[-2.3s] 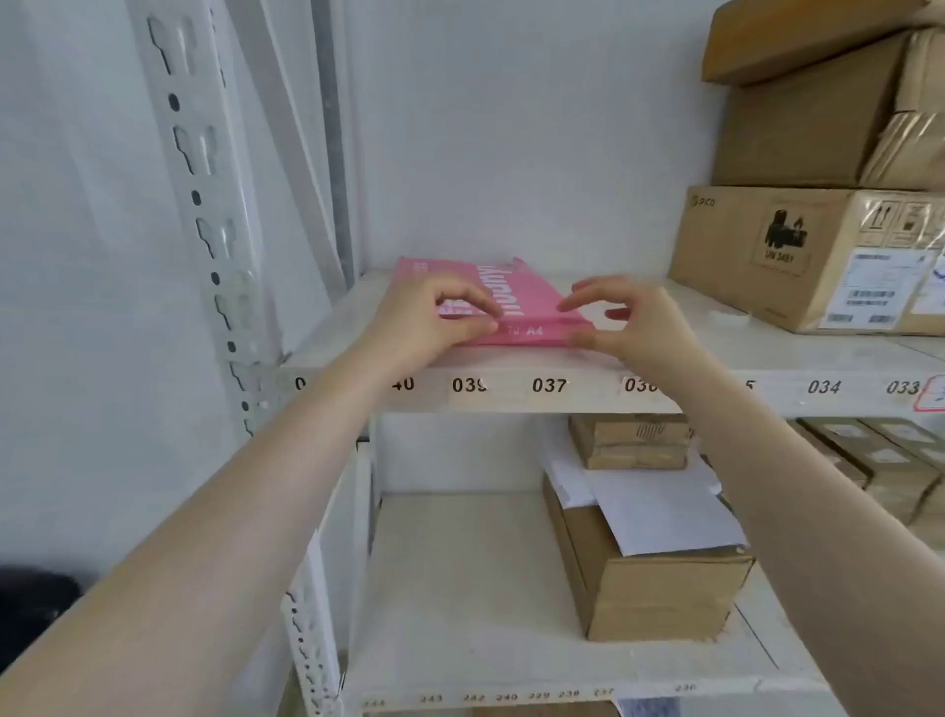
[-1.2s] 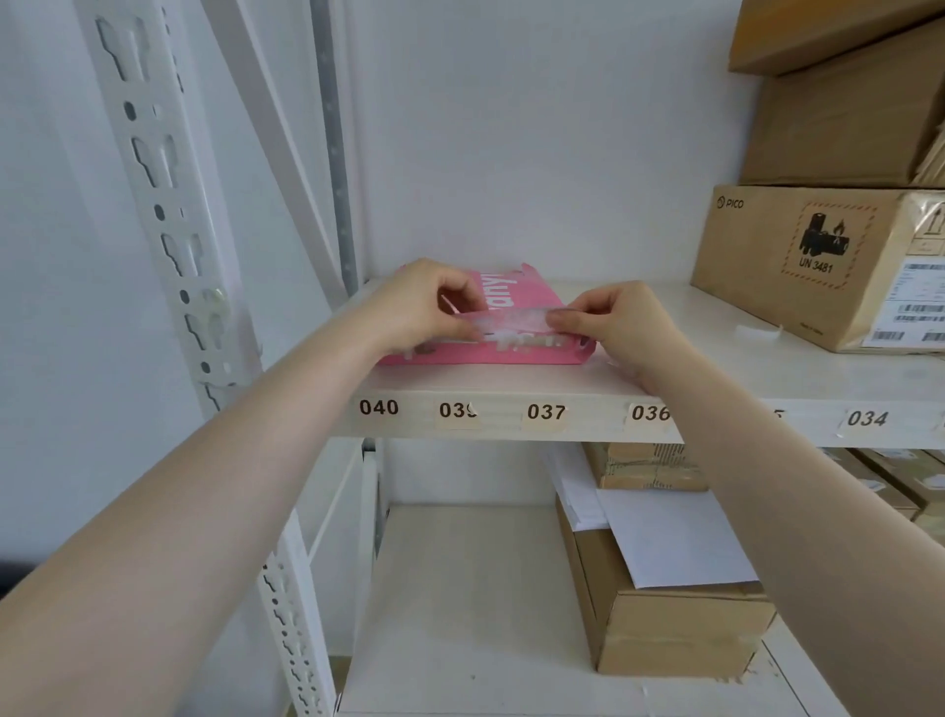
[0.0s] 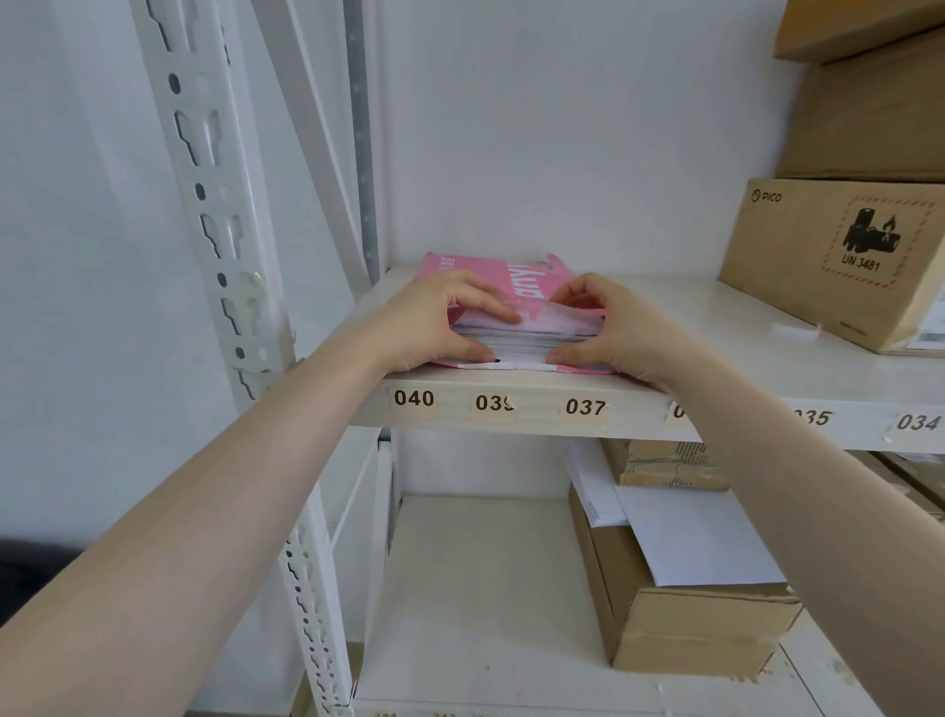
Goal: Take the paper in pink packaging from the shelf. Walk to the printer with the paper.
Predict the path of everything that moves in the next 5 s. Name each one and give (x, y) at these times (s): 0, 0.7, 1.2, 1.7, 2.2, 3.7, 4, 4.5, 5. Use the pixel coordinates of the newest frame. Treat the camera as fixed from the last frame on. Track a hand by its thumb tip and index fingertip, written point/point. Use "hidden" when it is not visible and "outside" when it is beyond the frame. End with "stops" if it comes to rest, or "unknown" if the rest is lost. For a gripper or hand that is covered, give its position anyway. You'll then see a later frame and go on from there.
stack of white paper: (520, 342) (524, 335) (538, 329) (524, 416) (515, 524) hidden hidden hidden hidden
left hand: (493, 355)/(518, 315) (512, 338)/(508, 329) (510, 315)/(501, 317) (490, 479)/(480, 488) (403, 507)/(401, 502) unknown
right hand: (548, 357)/(553, 303) (542, 341)/(555, 299) (550, 308)/(565, 282) (682, 404)/(627, 453) (616, 531)/(590, 552) unknown

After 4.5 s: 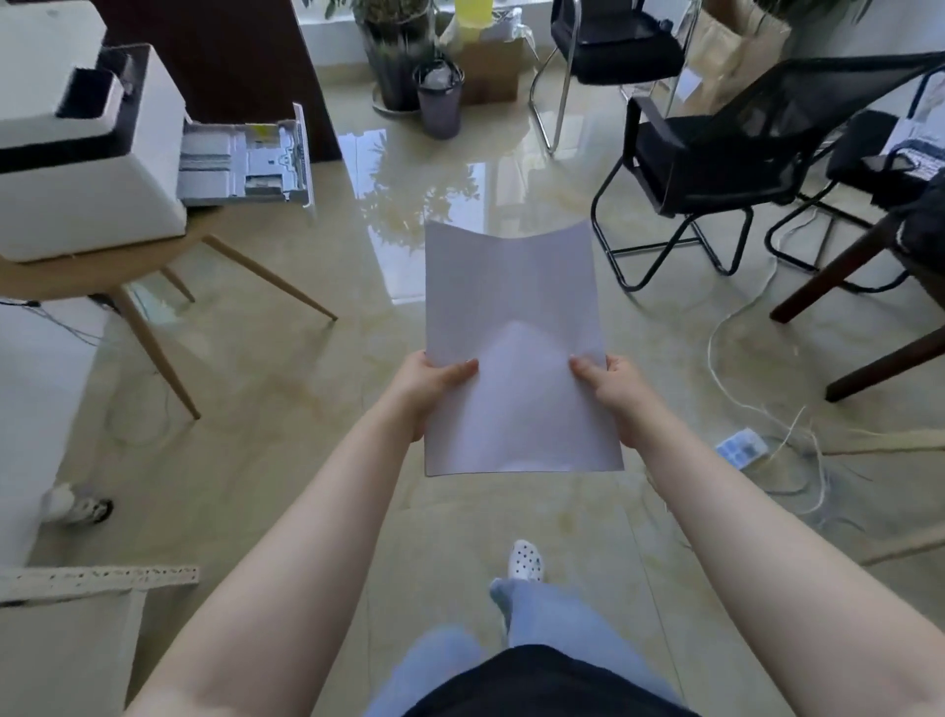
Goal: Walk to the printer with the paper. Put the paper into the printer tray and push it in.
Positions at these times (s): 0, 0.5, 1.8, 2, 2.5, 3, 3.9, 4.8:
stack of white paper: (520, 352) (504, 166) (342, 1) (301, 7) (273, 84) (245, 140) (234, 150) (234, 153)
left hand: (479, 366)/(475, 361) (475, 168)/(469, 176) (332, 5)/(332, 14) (293, 10)/(291, 22) (276, 82)/(278, 98) (245, 142)/(251, 160) (237, 164)/(243, 171) (280, 153)/(249, 201)
right hand: (568, 360)/(562, 366) (538, 165)/(533, 173) outside outside/(322, 1) (267, 61)/(277, 71) (250, 119)/(254, 114) (252, 132)/(249, 126) (280, 136)/(246, 119)

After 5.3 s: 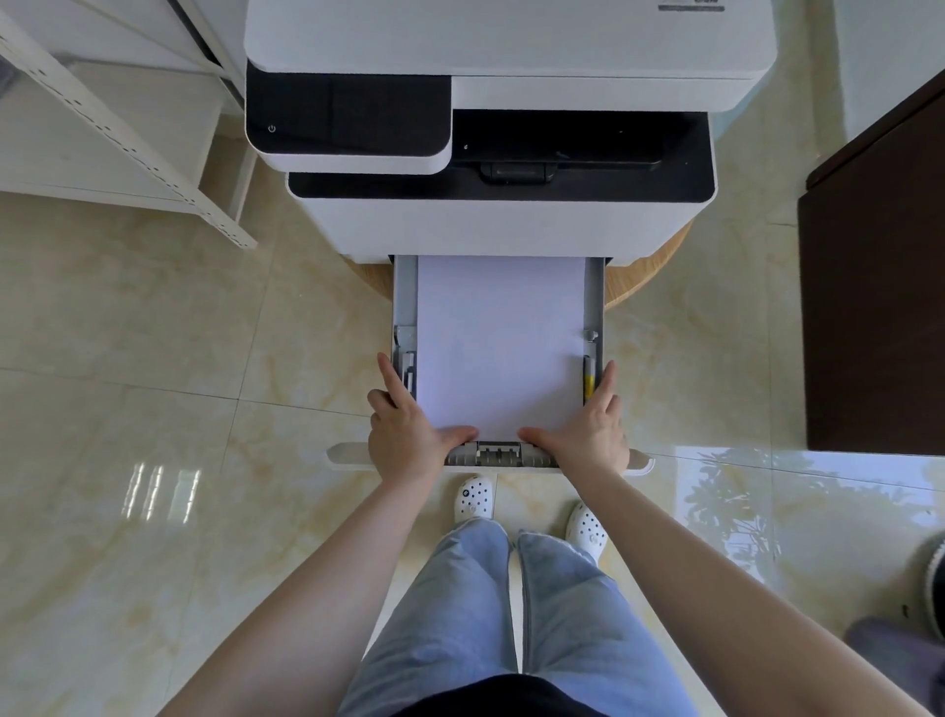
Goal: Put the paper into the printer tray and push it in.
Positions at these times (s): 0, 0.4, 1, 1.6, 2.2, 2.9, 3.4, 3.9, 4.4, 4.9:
left hand: (479, 433)/(375, 359) (469, 435)/(376, 350) (472, 433)/(377, 354) (463, 322)/(385, 325) (412, 380)/(394, 376) (403, 386)/(400, 388) (405, 385)/(403, 391) (407, 383)/(404, 382) stops
right hand: (520, 437)/(615, 365) (529, 438)/(618, 361) (529, 435)/(615, 362) (537, 317)/(587, 337) (581, 384)/(601, 380) (587, 390)/(586, 393) stops

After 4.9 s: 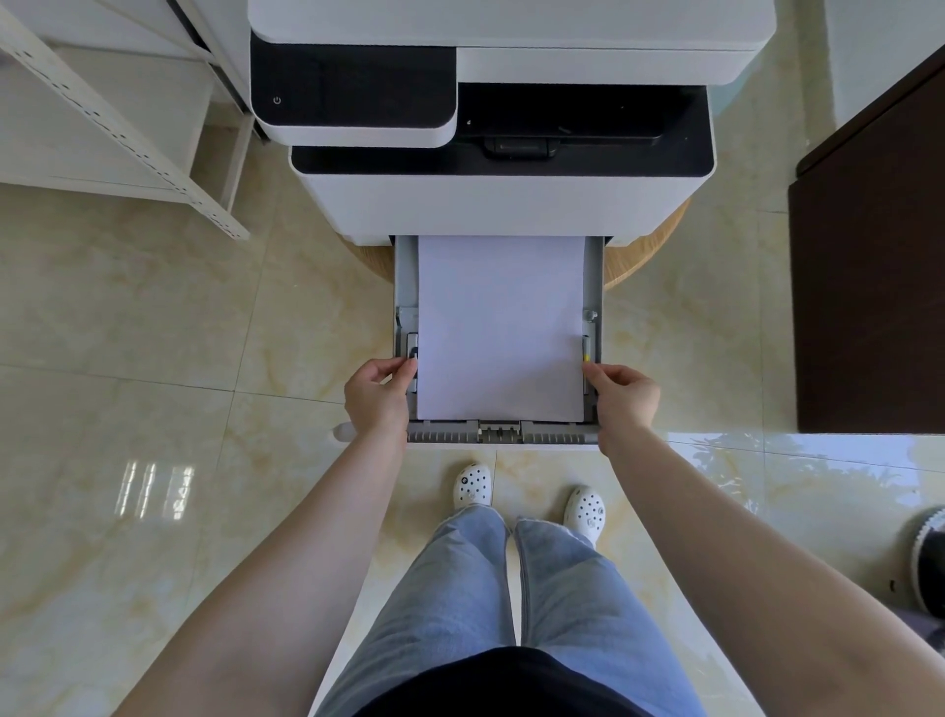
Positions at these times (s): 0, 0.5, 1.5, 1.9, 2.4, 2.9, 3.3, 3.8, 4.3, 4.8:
stack of white paper: (501, 321) (501, 321) (501, 317) (502, 280) (502, 255) (501, 248) (501, 242) hidden hidden hidden
gray printer paper tray: (499, 340) (499, 340) (498, 337) (500, 300) (500, 271) (500, 262) (500, 256) (494, 244) stops
left hand: (413, 360)/(408, 360) (410, 358)/(394, 368) (455, 442)/(450, 432) (459, 360)/(458, 362) (457, 300)/(404, 307) (427, 272)/(307, 224) (422, 262)/(328, 227) (424, 237)/(322, 217) stops
right hand: (584, 365)/(587, 370) (589, 361)/(601, 369) (558, 439)/(558, 436) (559, 358)/(554, 361) (565, 308)/(613, 307) (573, 280)/(662, 210) (572, 264)/(651, 220) (573, 238)/(649, 222) stops

